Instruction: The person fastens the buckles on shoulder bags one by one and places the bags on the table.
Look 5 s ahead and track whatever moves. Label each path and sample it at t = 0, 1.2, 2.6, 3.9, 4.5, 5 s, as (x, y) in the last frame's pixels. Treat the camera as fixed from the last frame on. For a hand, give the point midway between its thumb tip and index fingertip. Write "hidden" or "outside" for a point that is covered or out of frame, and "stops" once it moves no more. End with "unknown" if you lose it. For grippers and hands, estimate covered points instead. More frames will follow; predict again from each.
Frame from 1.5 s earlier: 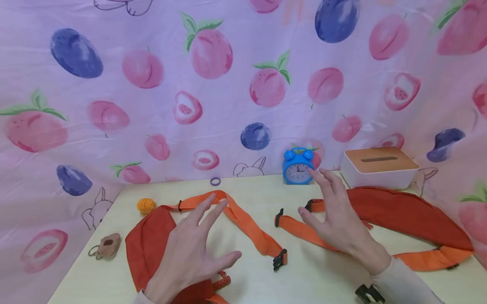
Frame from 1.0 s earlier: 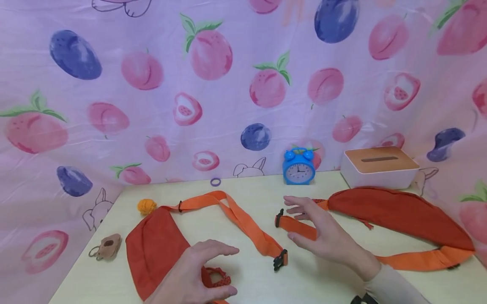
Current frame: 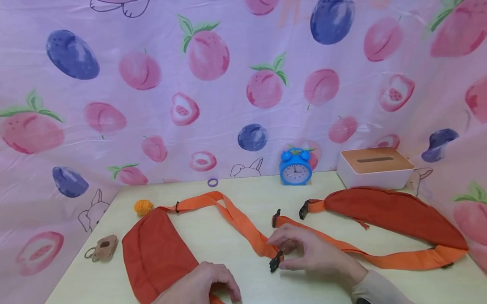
left hand: (238, 290) (238, 282) (239, 283) (238, 282) (239, 282) (239, 272)
right hand: (271, 245) (272, 236) (284, 220) (304, 200) (290, 218) (282, 224)

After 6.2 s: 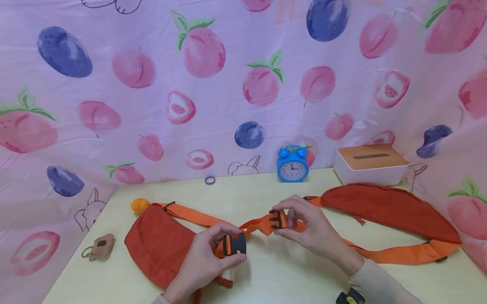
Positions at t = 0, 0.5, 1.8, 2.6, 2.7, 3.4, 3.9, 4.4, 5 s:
right hand: (271, 216) (271, 216) (266, 220) (255, 228) (254, 228) (258, 227) stops

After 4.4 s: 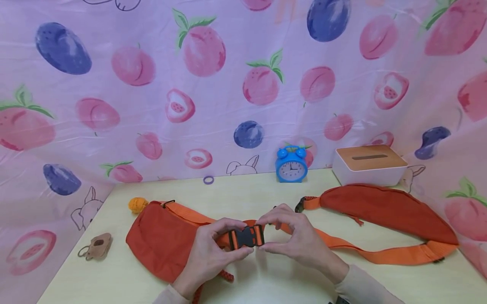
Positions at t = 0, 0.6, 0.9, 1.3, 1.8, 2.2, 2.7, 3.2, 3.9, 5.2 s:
left hand: (249, 230) (249, 231) (250, 232) (250, 232) (250, 233) (250, 238) (248, 234) (247, 220) (263, 198) (280, 177)
right hand: (256, 227) (257, 227) (256, 229) (255, 229) (256, 230) (256, 240) (260, 232) (282, 198) (294, 179) (287, 214)

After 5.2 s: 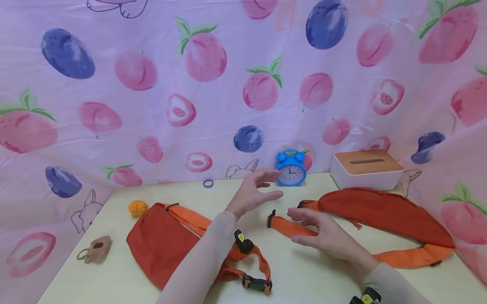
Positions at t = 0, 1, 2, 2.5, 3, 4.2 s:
red shoulder bag with orange strap: (386, 215) (388, 214) (353, 210) (338, 209) (337, 208) (334, 212)
left hand: (279, 180) (300, 206) (277, 195) (263, 199) stops
right hand: (286, 217) (294, 237) (291, 226) (292, 225) (286, 228) (315, 191)

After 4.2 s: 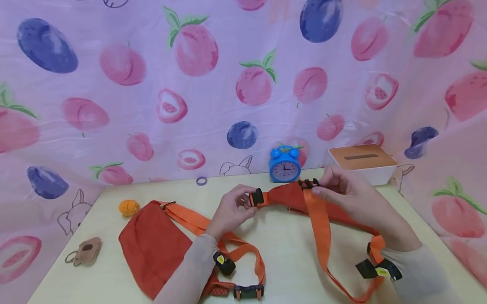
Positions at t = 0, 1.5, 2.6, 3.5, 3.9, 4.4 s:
red shoulder bag with orange strap: (329, 209) (345, 208) (343, 207) (339, 206) stops
right hand: (310, 188) (287, 197) (288, 187) (279, 202) stops

